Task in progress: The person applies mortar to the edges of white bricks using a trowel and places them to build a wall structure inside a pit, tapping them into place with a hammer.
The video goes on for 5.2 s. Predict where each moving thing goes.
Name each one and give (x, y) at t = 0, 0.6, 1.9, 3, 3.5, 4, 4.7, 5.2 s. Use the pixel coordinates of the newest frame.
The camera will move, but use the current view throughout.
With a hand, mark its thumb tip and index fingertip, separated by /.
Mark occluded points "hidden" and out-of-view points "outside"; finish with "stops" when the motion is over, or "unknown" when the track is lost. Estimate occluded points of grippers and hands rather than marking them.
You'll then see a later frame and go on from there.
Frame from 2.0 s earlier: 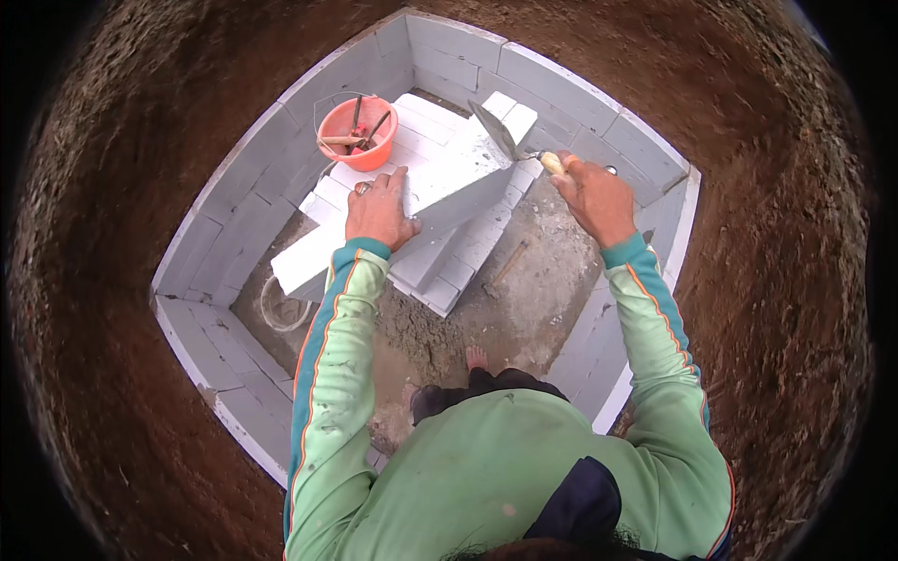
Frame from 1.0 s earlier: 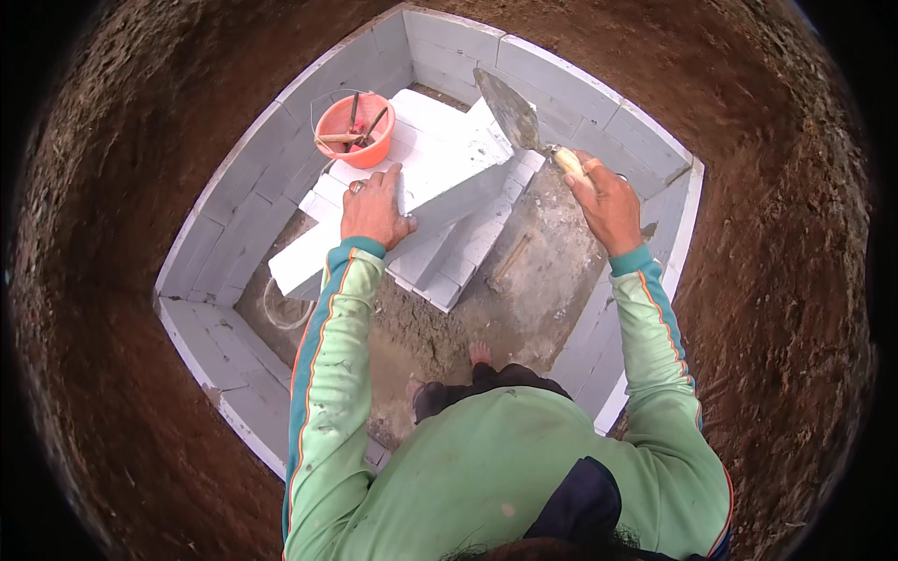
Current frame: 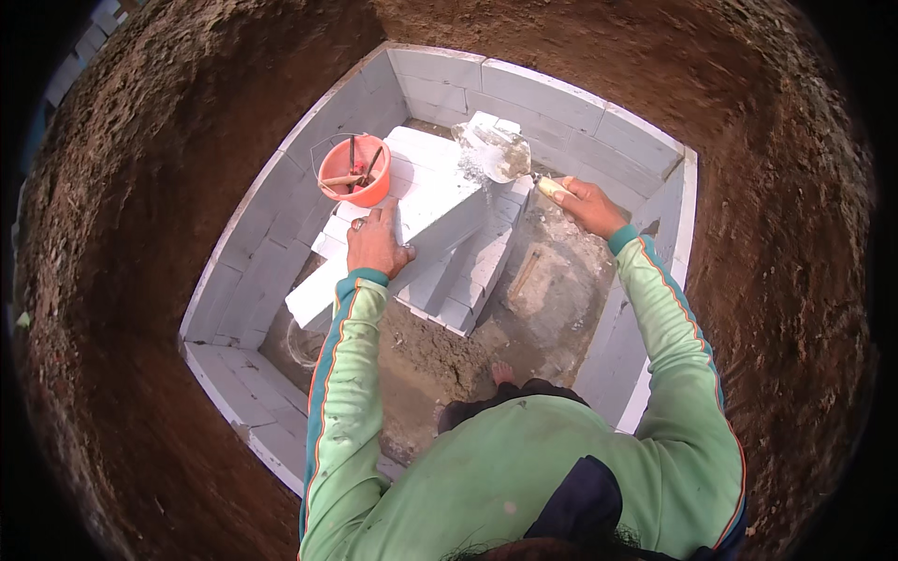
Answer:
white brick: (400, 250) (399, 250) (401, 251) (383, 274) (343, 238) (412, 233) (422, 259) (449, 297)
trowel with wooden handle: (519, 168) (534, 168) (577, 261) (514, 305) (541, 322) (533, 267) (502, 274) (519, 309)
hammer with wooden handle: (525, 275) (525, 275) (525, 275) (504, 315) (523, 331) (502, 246) (513, 212) (513, 212)
left hand: (407, 254)/(391, 201) (416, 251)/(389, 191) (413, 239)/(368, 187) (347, 254)/(291, 233) (360, 269)/(297, 240) (420, 255)/(382, 204) (432, 290)/(392, 236) (423, 279)/(390, 263)
right hand: (556, 195)/(552, 189) (570, 207)/(566, 205) (560, 299)/(567, 292) (508, 319)/(515, 316) (522, 333)/(525, 331) (499, 289)/(505, 282) (472, 285)/(472, 278) (501, 310)/(482, 305)

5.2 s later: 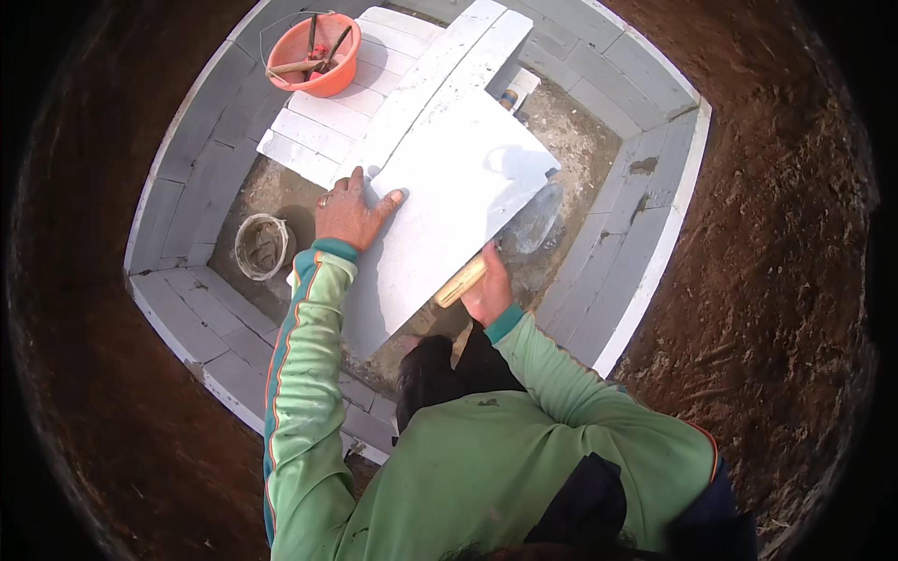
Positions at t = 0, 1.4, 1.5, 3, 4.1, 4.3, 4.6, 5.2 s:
white brick: (428, 217) (345, 433) (349, 434) (293, 344) (222, 356) (216, 356) (219, 383) (229, 363)
trowel with wooden handle: (512, 241) (362, 268) (361, 265) (277, 255) (174, 288) (150, 323) (160, 367) (223, 336)
left hand: (397, 194)/(355, 170) (363, 439)/(335, 440) (367, 441)/(339, 441) (302, 362)/(288, 373) (232, 395)/(231, 377) (236, 401)/(227, 375) (235, 428)/(225, 394) (223, 407)/(214, 377)
right hand: (491, 240)/(466, 229) (376, 289)/(385, 284) (375, 285)/(385, 279) (283, 258)/(286, 257) (188, 298)/(189, 292) (165, 329)/(164, 315) (185, 371)/(170, 357) (251, 340)/(223, 333)

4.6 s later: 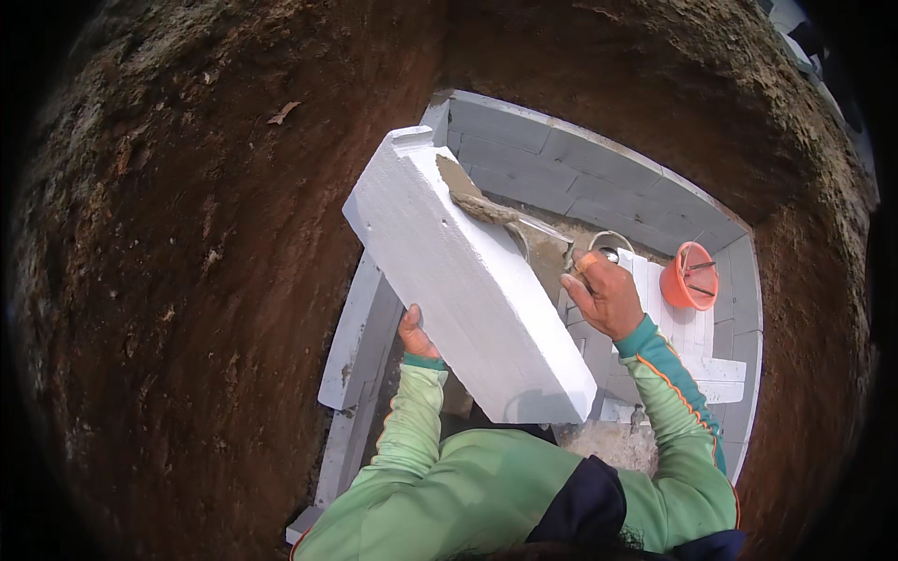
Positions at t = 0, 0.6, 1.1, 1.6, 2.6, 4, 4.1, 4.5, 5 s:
white brick: (466, 280) (494, 292) (513, 299) (502, 312) (479, 225) (447, 244) (444, 247) (441, 254) (423, 318)
trowel with wooden handle: (547, 234) (623, 336) (671, 352) (649, 356) (553, 86) (559, 148) (534, 145) (546, 196) (511, 256)
left hand: (414, 310)/(434, 281) (429, 285)/(454, 265) (454, 289)/(477, 274) (445, 302)/(466, 289) (468, 290)/(427, 248) (439, 303)/(394, 272) (439, 301)/(397, 271) (444, 295)/(406, 273) (436, 353)/(397, 334)
right hand: (568, 283)/(576, 260) (637, 369)/(649, 349) (675, 393)/(685, 378) (670, 389)/(676, 375) (620, 159)/(617, 133) (585, 189)/(590, 176) (564, 188)/(570, 177) (566, 221)/(571, 214) (513, 266)/(514, 268)

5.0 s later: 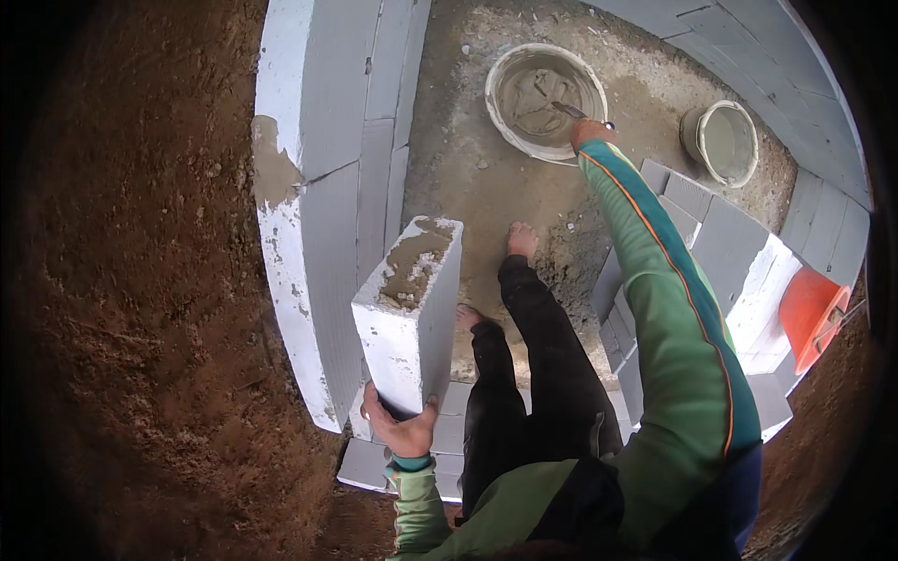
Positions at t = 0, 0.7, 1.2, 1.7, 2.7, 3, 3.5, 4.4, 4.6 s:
white brick: (411, 323) (442, 402) (419, 494) (464, 517) (501, 492) (488, 490) (453, 488) (348, 442) (345, 431)
trowel with wooden handle: (575, 115) (564, 168) (485, 382) (400, 430) (378, 502) (363, 493) (372, 511) (611, 406) (597, 433)
left hand: (431, 404)/(373, 383) (448, 461)/(414, 443) (437, 514)/(403, 512) (500, 534)/(476, 537) (532, 503)/(513, 508) (519, 502)/(497, 507) (482, 504)/(455, 505) (360, 471)/(327, 461) (354, 460)/(321, 450)
right hand: (579, 137)/(579, 136) (585, 206)/(586, 195) (530, 386)/(536, 380) (423, 424)/(425, 415) (391, 501)/(389, 486) (374, 496)/(372, 479) (411, 511)/(402, 496) (605, 418)/(607, 410) (590, 442)/(592, 436)

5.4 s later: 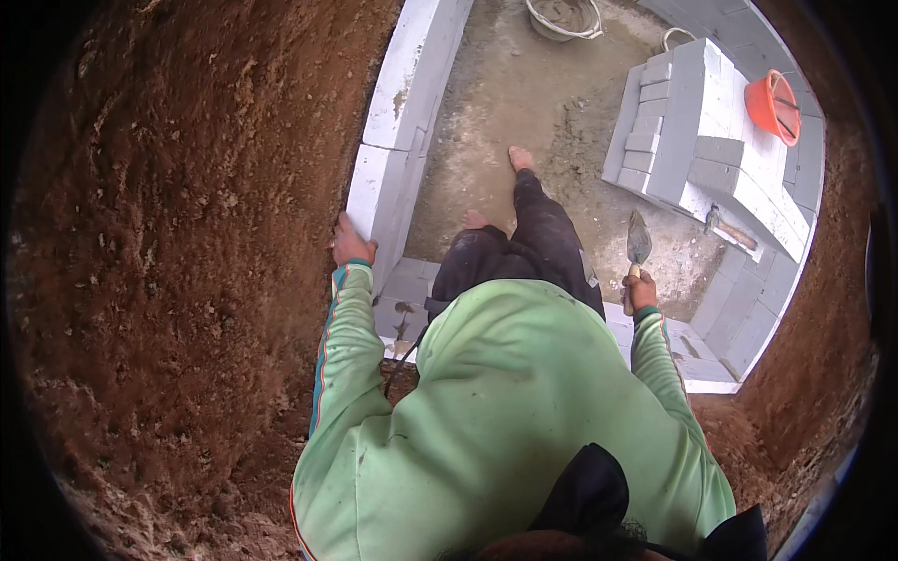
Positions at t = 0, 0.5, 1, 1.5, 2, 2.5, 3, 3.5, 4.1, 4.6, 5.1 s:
trowel with wooden handle: (637, 250) (629, 230) (757, 195) stops
hammer with wooden handle: (730, 230) (730, 230) (730, 230) (730, 230) (685, 228) (519, 178) (484, 204) (403, 145) (400, 145) (390, 202) (388, 210)
left hand: (372, 244)/(340, 214) (370, 248)/(337, 216) (378, 259)/(349, 224) (395, 278)/(374, 233) (469, 261)/(446, 231) (517, 209)/(491, 181) (388, 287)/(341, 280) (370, 303)/(337, 277) (372, 299)/(338, 276) (373, 300)/(342, 275) (375, 299)/(346, 277)
right hand: (627, 279)/(629, 275) (620, 260)/(625, 253) (743, 202)/(740, 201) (718, 238)/(725, 245) (685, 226)/(690, 230) (513, 187)/(514, 174) (506, 231)/(511, 215) (426, 163)/(428, 147) (424, 163)/(427, 148) (421, 217)/(424, 205) (420, 224)/(422, 211)

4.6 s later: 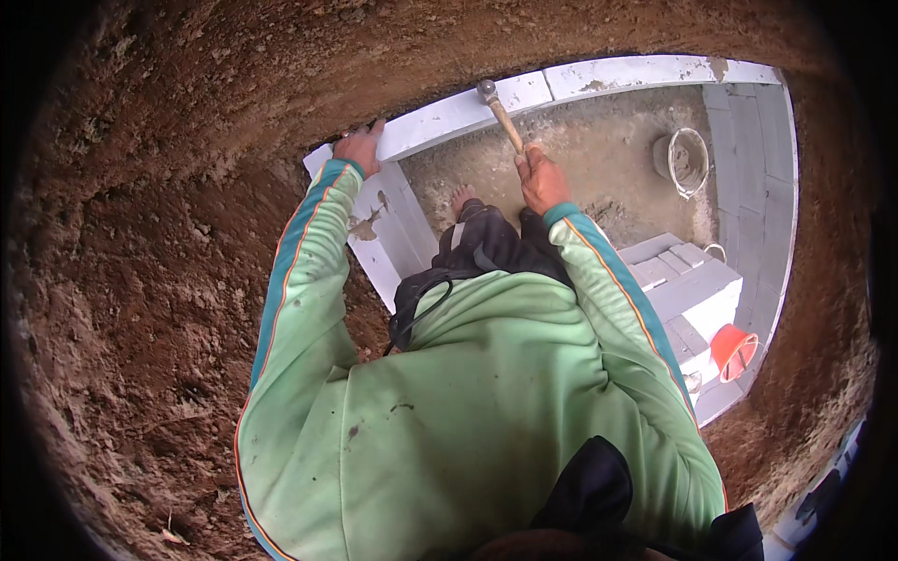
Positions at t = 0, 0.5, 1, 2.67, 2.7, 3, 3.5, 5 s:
hammer with wooden handle: (507, 123) (501, 125) (540, 108) (531, 176) (531, 174) (514, 118) (513, 116) (562, 227)
left hand: (377, 168)/(378, 121) (378, 169)/(377, 126) (400, 160)/(397, 116) (374, 170)/(372, 135) (373, 169)/(372, 136) (370, 170)/(371, 134) (367, 172)/(367, 136) (403, 178)/(388, 142)
right hand: (519, 160)/(527, 155) (511, 163)/(519, 157) (538, 144)/(548, 139) (539, 207)/(550, 195) (539, 205)/(550, 194) (521, 160)/(531, 152) (517, 158)/(525, 153) (551, 216)/(552, 215)

